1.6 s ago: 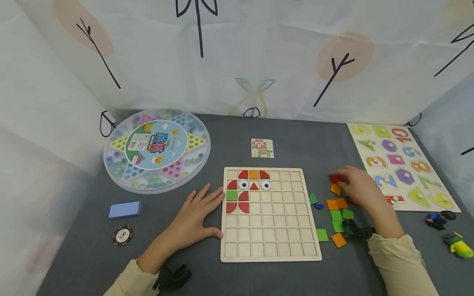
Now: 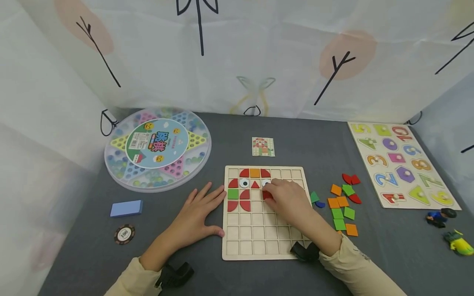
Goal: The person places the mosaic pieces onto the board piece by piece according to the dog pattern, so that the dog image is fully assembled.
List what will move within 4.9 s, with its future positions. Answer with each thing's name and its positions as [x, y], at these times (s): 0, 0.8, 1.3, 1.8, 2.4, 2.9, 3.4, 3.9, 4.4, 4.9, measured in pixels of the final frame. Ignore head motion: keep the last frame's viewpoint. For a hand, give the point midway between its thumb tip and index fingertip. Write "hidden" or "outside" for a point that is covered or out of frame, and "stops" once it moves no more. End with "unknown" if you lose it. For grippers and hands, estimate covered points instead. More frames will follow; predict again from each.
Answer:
red quarter-circle tile: [347, 178] [346, 177] [341, 180] [332, 179] [269, 205] stops
orange square tile: [336, 190] [336, 190] [336, 190] [336, 190] [336, 190] [336, 190] [336, 190] [336, 190] [334, 191] [265, 204]
right hand: [261, 196] [342, 179] [335, 182] [323, 183] [262, 207] [260, 209] [265, 207] [321, 189] [330, 192] [262, 205]

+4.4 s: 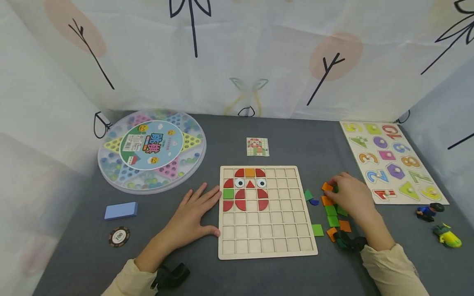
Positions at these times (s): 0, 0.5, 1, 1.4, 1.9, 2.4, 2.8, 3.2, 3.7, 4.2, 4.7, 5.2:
orange square tile: [327, 188] [260, 202] [252, 205] stops
green square tile: [331, 210] [331, 210] [331, 210] [331, 210] [330, 210] [304, 207] [253, 219] stops
green square tile: [318, 230] [318, 230] [318, 230] [318, 230] [318, 230] [318, 230] [318, 230] [318, 230] [317, 228] [321, 229] [257, 231] [254, 230]
right hand: [324, 190] [257, 204] [246, 208] [298, 200] [324, 209] [295, 209] [246, 221] [246, 224] [310, 230] [315, 233] [255, 235] [260, 228]

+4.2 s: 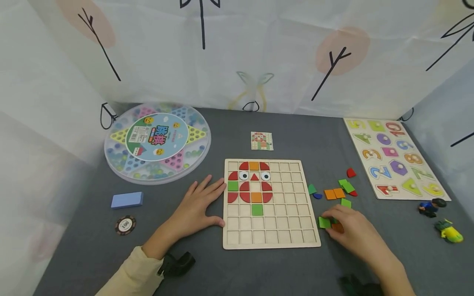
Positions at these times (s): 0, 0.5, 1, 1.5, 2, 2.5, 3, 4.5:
green square tile: [324, 222] [261, 223] stops
green square tile: [337, 217] [337, 217] [337, 217] [337, 217] [313, 211] [262, 237] stops
orange square tile: [330, 194] [330, 194] [330, 194] [330, 194] [330, 194] [330, 194] [330, 194] [272, 209]
right hand: [319, 226] [260, 227] [264, 220] [335, 218] [307, 215] [258, 239] [256, 239] [267, 212]

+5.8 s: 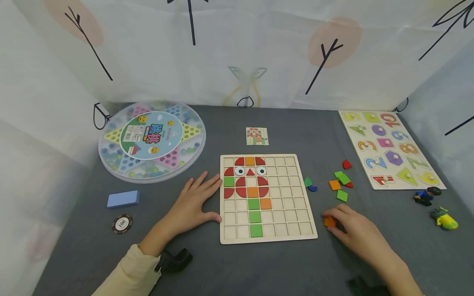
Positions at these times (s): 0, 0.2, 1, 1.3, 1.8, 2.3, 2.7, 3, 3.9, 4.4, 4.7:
orange square tile: [330, 221] [306, 213] [266, 218] stops
orange square tile: [344, 211] [344, 211] [344, 211] [343, 210] [343, 210] [305, 200] [279, 202] stops
right hand: [321, 225] [299, 219] [259, 222] [292, 209] [337, 215] [298, 204] [272, 207] [269, 209] [296, 192] [331, 190] [321, 191]

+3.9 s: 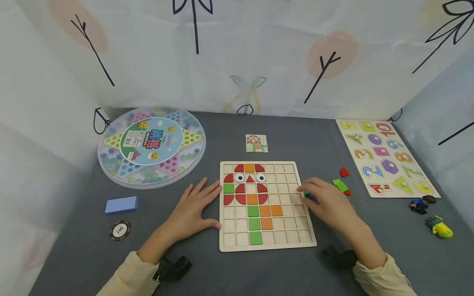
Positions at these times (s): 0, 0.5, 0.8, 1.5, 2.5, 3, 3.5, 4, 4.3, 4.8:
orange square tile: [333, 192] [333, 193] [327, 194] [279, 223] stops
right hand: [296, 198] [329, 197] [319, 198] [273, 228] [303, 191] [302, 189] [303, 189] [301, 189] [300, 190] [303, 186]

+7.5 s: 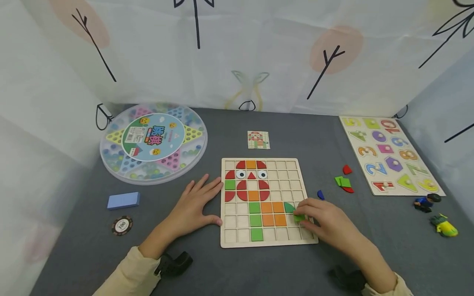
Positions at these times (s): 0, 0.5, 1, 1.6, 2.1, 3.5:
green square tile: [345, 183] [345, 183] [344, 182] [312, 203] [296, 233] [295, 234]
right hand: [295, 221] [286, 225] [332, 185] [310, 205] [292, 239] [344, 172]

